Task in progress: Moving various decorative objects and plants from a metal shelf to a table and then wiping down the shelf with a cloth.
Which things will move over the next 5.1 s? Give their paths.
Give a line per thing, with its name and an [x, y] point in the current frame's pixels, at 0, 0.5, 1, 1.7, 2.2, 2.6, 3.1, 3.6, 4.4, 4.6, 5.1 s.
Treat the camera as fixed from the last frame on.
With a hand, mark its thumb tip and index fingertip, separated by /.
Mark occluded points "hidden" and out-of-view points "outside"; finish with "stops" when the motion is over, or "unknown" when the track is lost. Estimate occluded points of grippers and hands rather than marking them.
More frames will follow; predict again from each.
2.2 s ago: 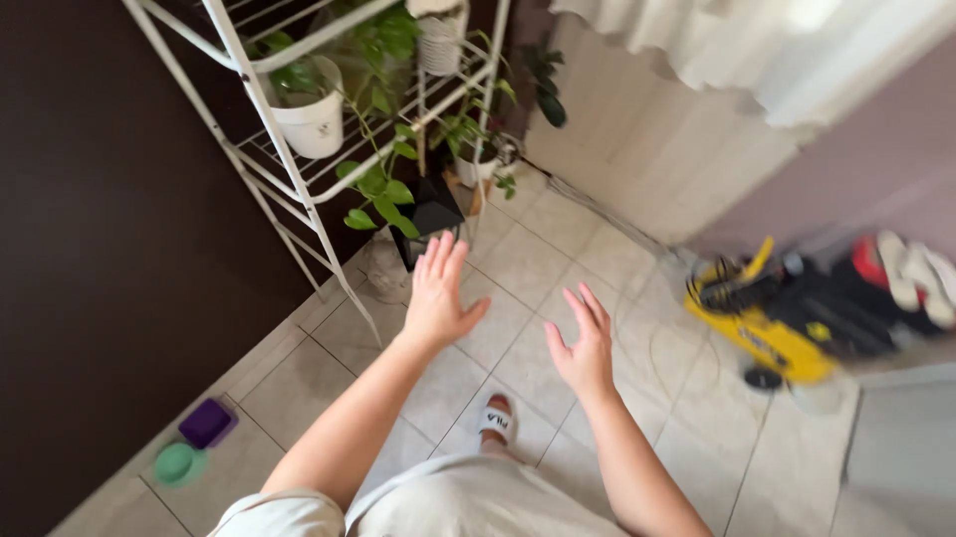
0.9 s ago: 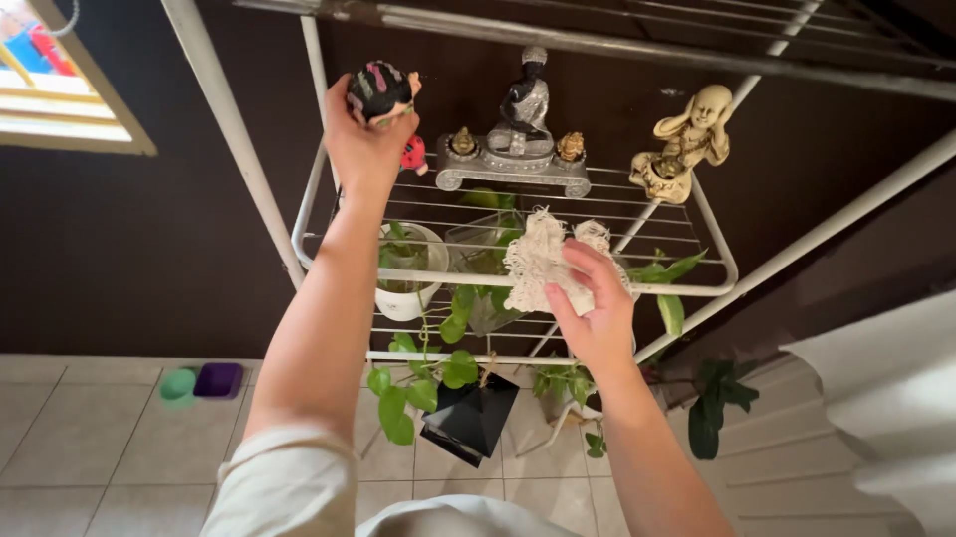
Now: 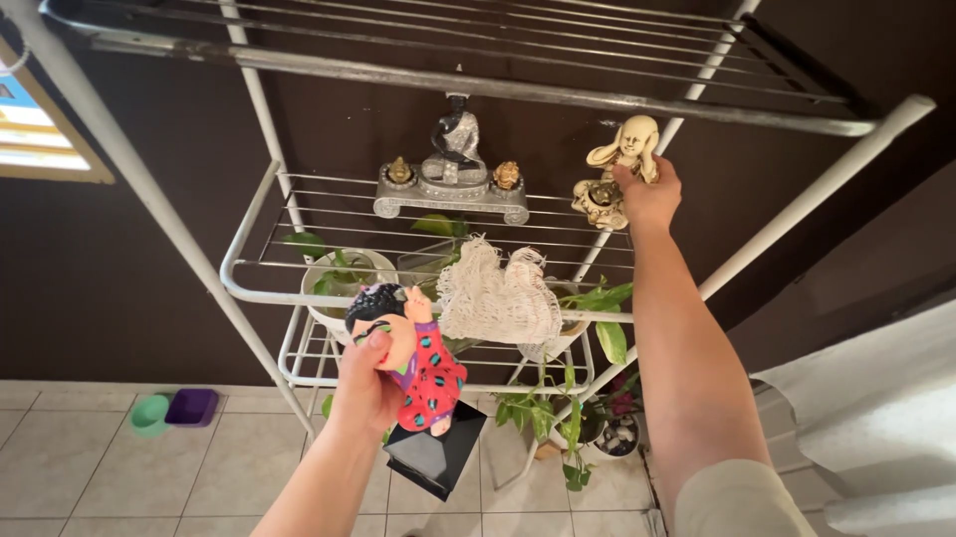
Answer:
black-haired doll figurine in red dress: [409, 358] [417, 374] [277, 517] outside hidden hidden hidden hidden hidden hidden hidden
cream Buddha figurine covering its ears: [618, 173] [617, 178] [412, 297] outside hidden hidden hidden hidden hidden hidden hidden
left hand: [380, 331]/[397, 306] [389, 346]/[408, 322] [226, 514]/[249, 491] unknown
right hand: [616, 168]/[646, 155] [618, 175]/[640, 153] [421, 298]/[422, 254] outside unknown

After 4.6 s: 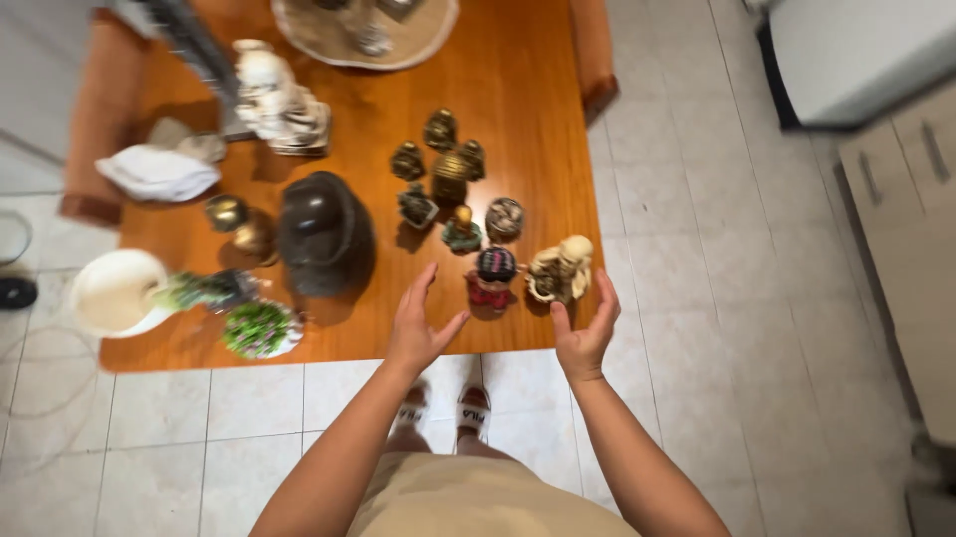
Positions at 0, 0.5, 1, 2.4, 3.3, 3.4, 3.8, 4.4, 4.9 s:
silver and black Buddha statue on a long base: hidden hidden hidden hidden hidden hidden outside outside [343, 366]
left hand: [466, 314]/[431, 264] [172, 465]/[73, 467] outside unknown
right hand: [555, 303]/[599, 274] [222, 390]/[202, 360] outside unknown

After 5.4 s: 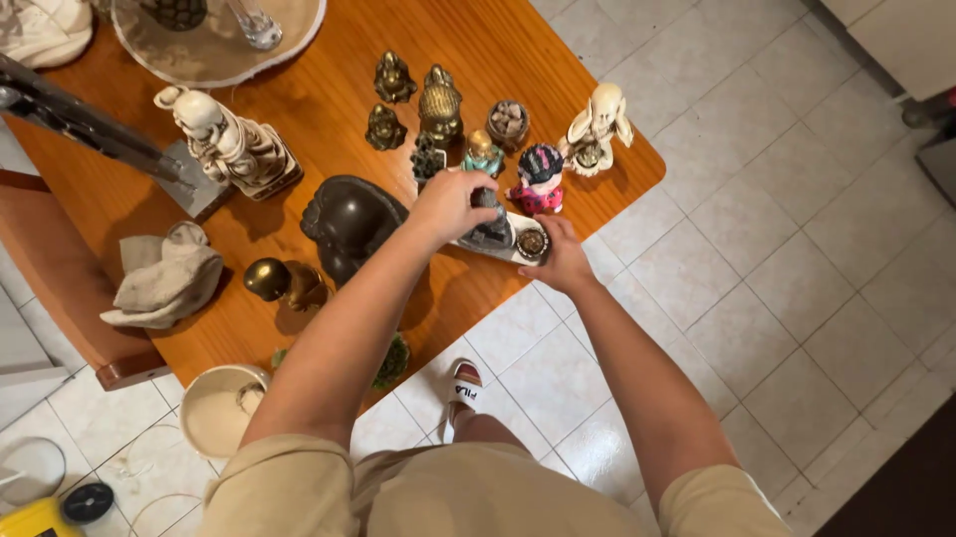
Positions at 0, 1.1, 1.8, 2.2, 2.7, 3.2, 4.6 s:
left hand: [496, 214]/[494, 187] [497, 463]/[511, 406] outside outside outside outside outside
right hand: [521, 273]/[536, 215] [539, 487]/[590, 467] outside outside outside outside outside

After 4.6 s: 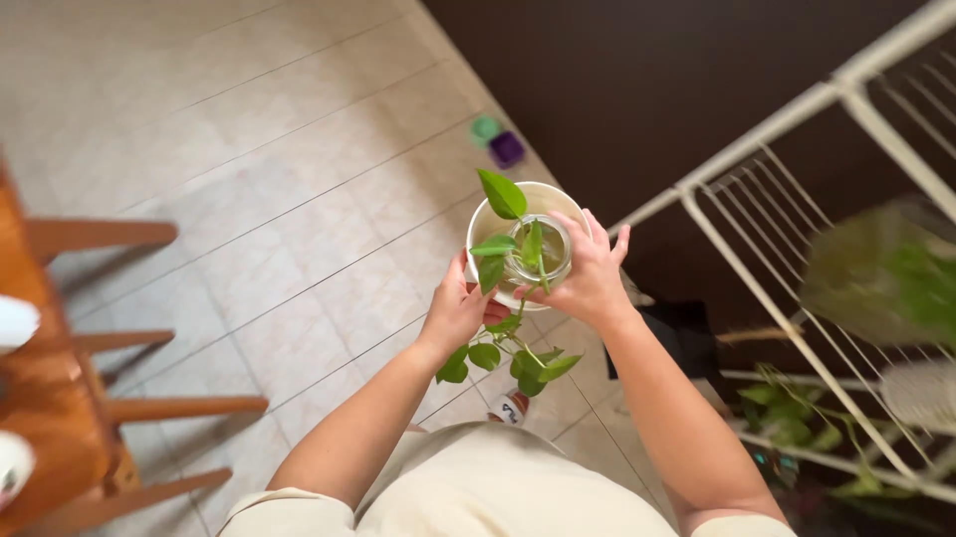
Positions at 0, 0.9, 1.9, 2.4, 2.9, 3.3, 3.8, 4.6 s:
white pot with pothos cutting in a jar: [526, 243] [156, 169] outside outside outside outside outside outside
left hand: [495, 277]/[479, 246] [204, 229]/[190, 209] outside outside outside outside outside outside
right hand: [513, 298]/[549, 217] [231, 210]/[226, 127] outside outside outside outside outside outside

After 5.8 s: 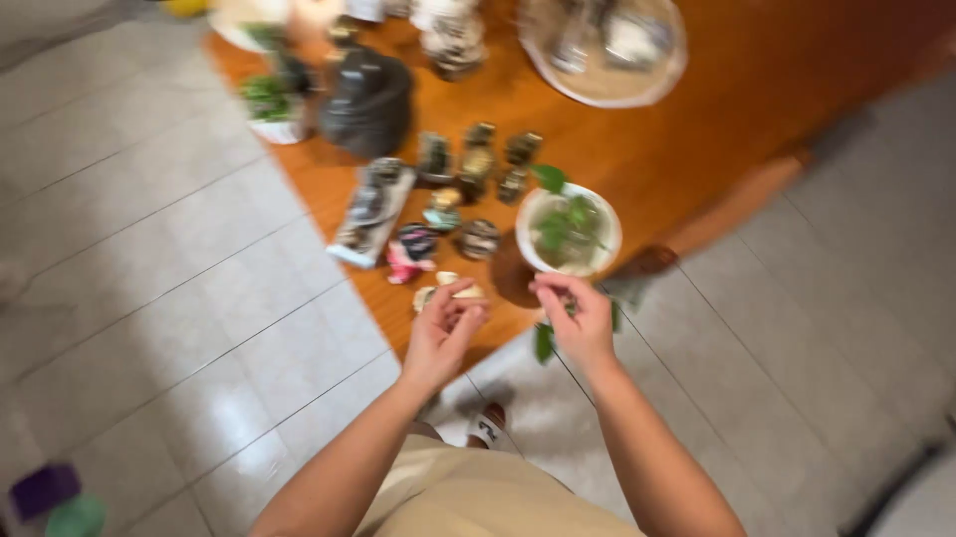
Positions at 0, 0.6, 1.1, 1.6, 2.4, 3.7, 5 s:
left hand: [476, 312]/[472, 282] [28, 340]/[8, 321] outside outside outside outside outside
right hand: [545, 288]/[542, 277] [53, 310]/[41, 297] outside outside outside outside outside

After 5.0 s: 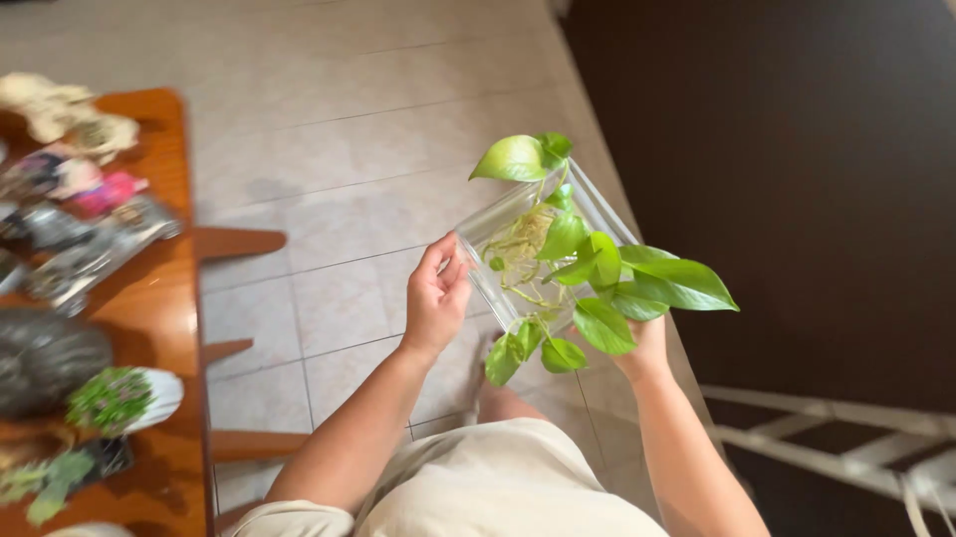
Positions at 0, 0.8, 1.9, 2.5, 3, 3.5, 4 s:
square glass vase with pothos: [545, 257] outside outside outside outside outside outside
left hand: [465, 269]/[459, 234] [243, 96]/[204, 62] outside outside outside outside outside
right hand: [583, 305]/[596, 273] [342, 55]/[333, 11] outside outside outside outside outside

